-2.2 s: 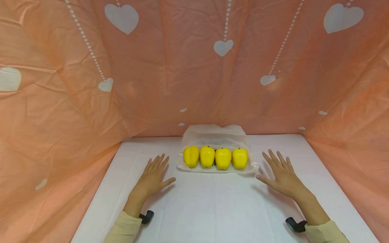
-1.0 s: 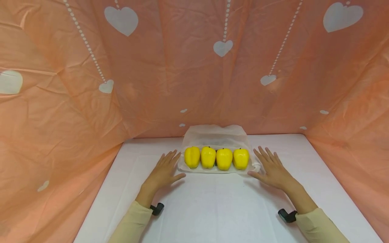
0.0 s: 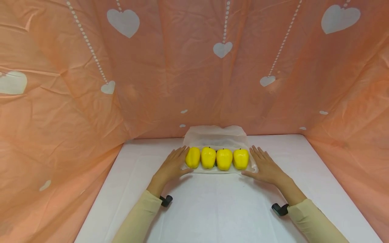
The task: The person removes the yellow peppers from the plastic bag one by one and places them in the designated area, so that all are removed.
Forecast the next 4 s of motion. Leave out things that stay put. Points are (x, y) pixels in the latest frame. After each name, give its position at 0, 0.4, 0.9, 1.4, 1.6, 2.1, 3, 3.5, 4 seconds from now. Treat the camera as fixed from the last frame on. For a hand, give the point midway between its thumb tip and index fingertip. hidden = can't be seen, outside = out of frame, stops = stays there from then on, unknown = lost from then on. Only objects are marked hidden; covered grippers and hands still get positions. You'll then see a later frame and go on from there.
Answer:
yellow bell pepper: (193, 157) (193, 157) (193, 157) (193, 157) (193, 157) (193, 157) (182, 154) (173, 152) (168, 154)
left hand: (188, 160) (190, 158) (190, 157) (189, 157) (190, 157) (189, 157) (177, 154) (168, 153) (163, 154)

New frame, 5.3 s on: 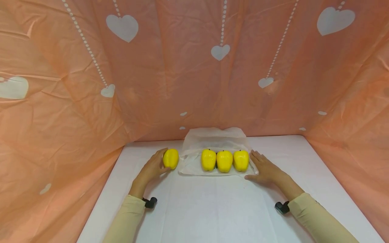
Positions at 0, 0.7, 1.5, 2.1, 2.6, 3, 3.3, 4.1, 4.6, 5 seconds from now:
left hand: (166, 159) (166, 160) (177, 157) (187, 160) (196, 161) (201, 161) (204, 160) (205, 159) (204, 160) (199, 160)

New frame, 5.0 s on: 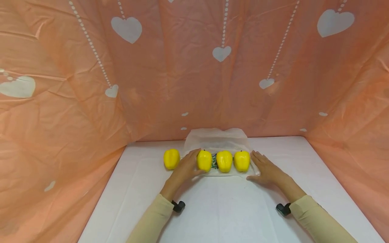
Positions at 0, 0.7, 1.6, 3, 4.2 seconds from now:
yellow bell pepper: (204, 161) (196, 160) (182, 156) (162, 152) (154, 156)
left hand: (201, 161) (191, 159) (178, 157) (156, 153) (149, 158)

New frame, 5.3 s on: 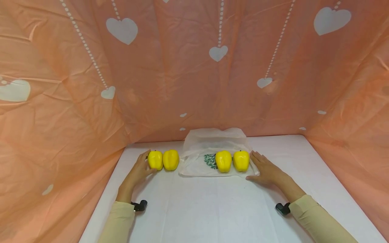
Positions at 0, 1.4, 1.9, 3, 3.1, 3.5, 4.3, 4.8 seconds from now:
left hand: (151, 160) (152, 160) (155, 158) (189, 161) (192, 162) (201, 165) (214, 164) (218, 162)

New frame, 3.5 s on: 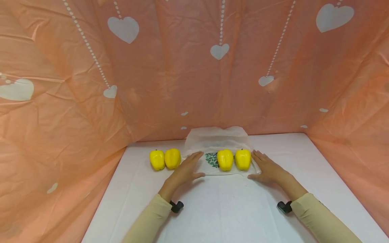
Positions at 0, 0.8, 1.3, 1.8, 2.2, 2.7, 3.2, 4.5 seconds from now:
yellow bell pepper: (226, 160) (226, 160) (226, 160) (226, 160) (226, 160) (225, 160) (223, 159) (209, 160)
left hand: (202, 164) (215, 163) (220, 160) unknown

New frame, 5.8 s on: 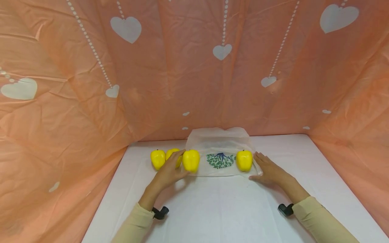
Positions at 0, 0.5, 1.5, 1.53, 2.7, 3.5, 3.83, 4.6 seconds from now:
yellow bell pepper: (191, 161) (183, 160) (163, 158) (162, 158) (144, 156) (140, 159) (140, 160) (142, 161)
left hand: (185, 162) (177, 161) (156, 160) (156, 160) (139, 157) (135, 161) (136, 162) (137, 163)

